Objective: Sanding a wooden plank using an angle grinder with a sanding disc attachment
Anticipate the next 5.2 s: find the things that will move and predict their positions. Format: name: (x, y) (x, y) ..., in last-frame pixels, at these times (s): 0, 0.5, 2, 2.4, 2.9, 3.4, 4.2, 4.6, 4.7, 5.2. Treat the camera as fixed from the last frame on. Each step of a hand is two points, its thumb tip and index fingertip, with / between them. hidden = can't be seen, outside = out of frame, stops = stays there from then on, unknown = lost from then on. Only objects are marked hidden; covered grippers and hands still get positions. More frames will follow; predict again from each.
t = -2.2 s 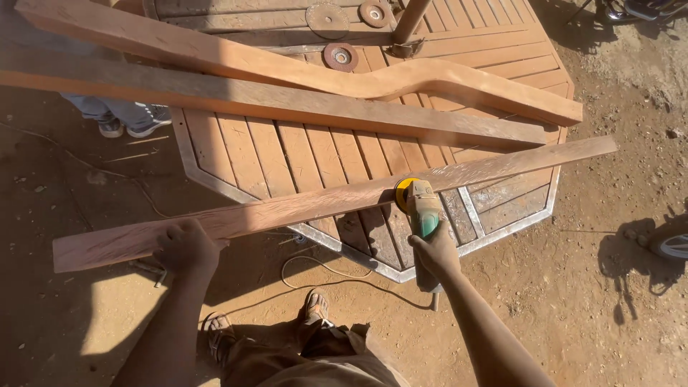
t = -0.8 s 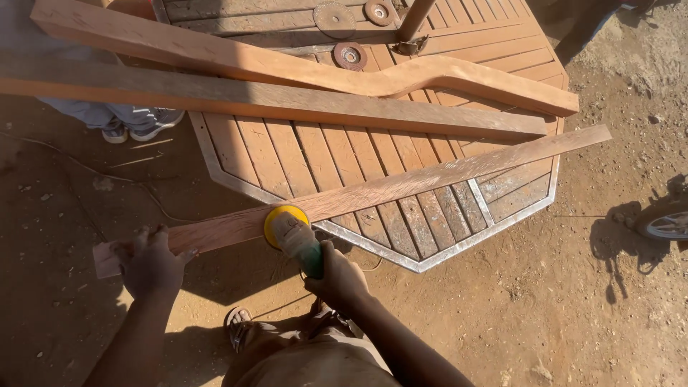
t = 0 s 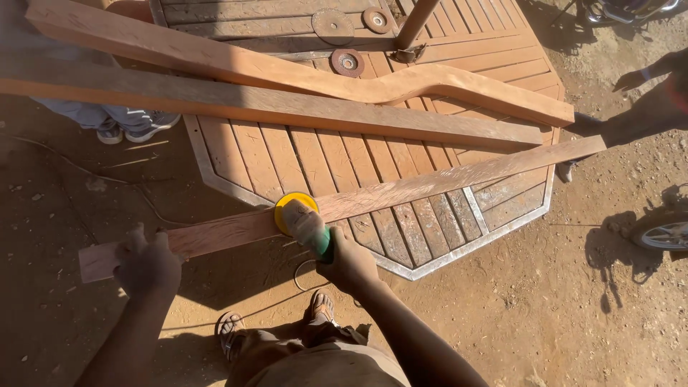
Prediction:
green angle grinder with yellow disc: (314, 236) (452, 199) (397, 219) (487, 193) (413, 214) (421, 219) (460, 200) (416, 209) (446, 206) (394, 205)
long flat reddish wooden plank: (357, 201) (378, 194) (415, 184) (413, 185) (407, 185) (404, 187) (399, 184) (401, 187) (400, 189) (375, 194)
left hand: (184, 257)/(166, 235) (207, 251)/(193, 231) (222, 230)/(214, 226) (229, 237)/(219, 227) (219, 234)/(211, 228) (220, 231)/(211, 231) (229, 232)/(218, 228) (234, 236)/(217, 226) (235, 240)/(219, 228) (246, 237)/(234, 237)
right hand: (321, 264)/(334, 238) (429, 215)/(453, 208) (397, 244)/(414, 226) (467, 206)/(484, 205) (412, 240)/(427, 225) (414, 239)/(430, 229) (446, 220)/(466, 214) (414, 234)/(430, 217) (436, 227)/(454, 216) (386, 230)/(406, 217)

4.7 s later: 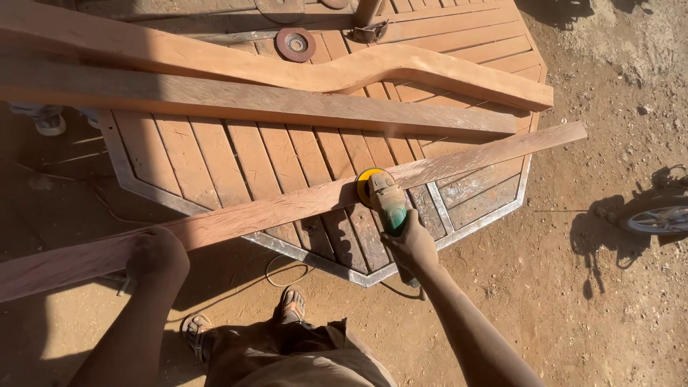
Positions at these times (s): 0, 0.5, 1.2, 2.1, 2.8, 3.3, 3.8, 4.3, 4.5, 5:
green angle grinder with yellow disc: (392, 211) (332, 211) (210, 234) (104, 293) (167, 267) outside outside (218, 274) (240, 272) (160, 297)
long flat reddish wooden plank: (333, 195) (297, 205) (213, 213) (160, 229) (177, 225) (163, 231) (163, 231) (200, 225) (211, 221) (203, 228)
left hand: (165, 249)/(145, 237) (167, 249)/(153, 250) outside outside outside outside outside (18, 286)/(17, 280) (18, 285)/(20, 280) outside
right hand: (380, 235)/(402, 221) (321, 240)/(346, 224) (204, 269)/(228, 252) (116, 327)/(135, 296) (147, 308)/(185, 280) outside/(28, 302) outside/(10, 322) (194, 306)/(232, 287) (211, 302)/(246, 287) (158, 335)/(182, 303)

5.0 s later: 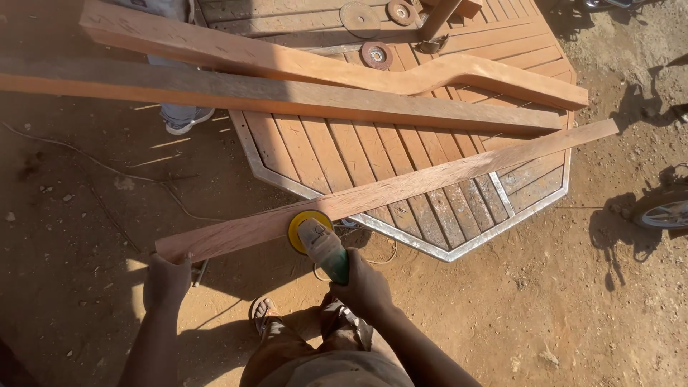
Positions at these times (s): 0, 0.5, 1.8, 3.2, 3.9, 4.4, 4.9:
green angle grinder with yellow disc: (330, 255) (468, 196) (364, 208) (229, 247) (464, 181) (564, 151) (511, 175)
long flat reddish wooden plank: (406, 186) (464, 171) (363, 171) (361, 184) (435, 164) (475, 149) (484, 151)
left hand: (187, 252)/(163, 260) (220, 246)/(162, 246) (164, 244)/(161, 247) (91, 288)/(135, 269) (341, 188)/(333, 188) (432, 157)/(417, 164) (427, 154)/(414, 164)
right hand: (334, 284)/(346, 259) (455, 214)/(473, 209) (350, 233)/(371, 226) (244, 274)/(255, 249) (456, 201)/(474, 189) (546, 161)/(566, 160) (513, 190)/(525, 180)

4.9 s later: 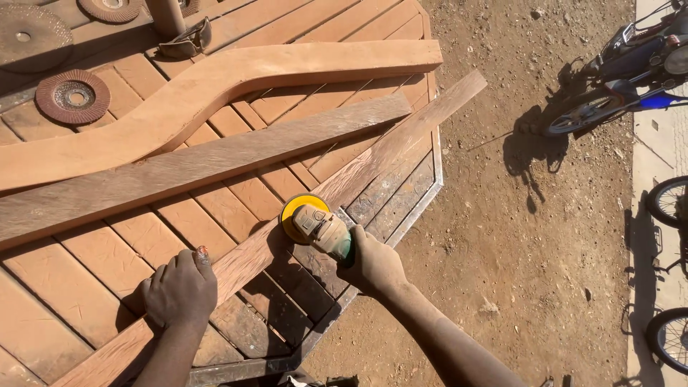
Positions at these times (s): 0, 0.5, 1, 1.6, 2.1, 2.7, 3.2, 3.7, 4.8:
green angle grinder with yellow disc: (333, 238) (384, 201) (405, 202) (288, 265) (308, 264) (366, 239) (240, 308) (356, 226) (420, 158)
long flat reddish wooden plank: (234, 269) (237, 267) (238, 275) (210, 300) (197, 304) (192, 307) (189, 314) (194, 308) (289, 229)
left hand: (201, 249)/(192, 264) (202, 249)/(195, 263) (204, 248)/(194, 253) (134, 304)/(120, 299) (44, 373)/outside (42, 369)/outside (39, 375)/outside (45, 374)/outside (243, 228)/(230, 238)
right hand: (337, 265)/(355, 236) (373, 231)/(397, 214) (386, 223)/(411, 208) (301, 295)/(313, 266) (309, 300)/(330, 280) (350, 270)/(374, 256) (262, 327)/(269, 299) (343, 254)/(367, 237) (413, 186)/(433, 169)

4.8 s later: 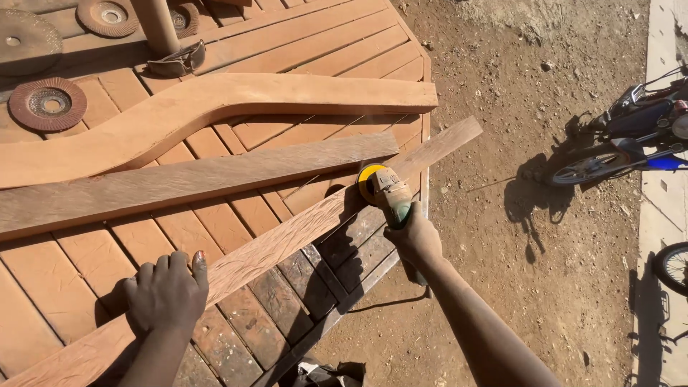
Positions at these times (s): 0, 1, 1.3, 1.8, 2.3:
green angle grinder with yellow disc: (397, 203) (426, 203) (407, 209) (413, 192) (336, 242)
long flat reddish wooden plank: (231, 271) (246, 264) (242, 265) stops
left hand: (196, 258)/(182, 268) (217, 248)/(202, 257) stops
right hand: (387, 232)/(410, 216) (415, 227)/(436, 217) (404, 236)/(421, 225) (409, 223)/(426, 206) (356, 265)/(360, 245)

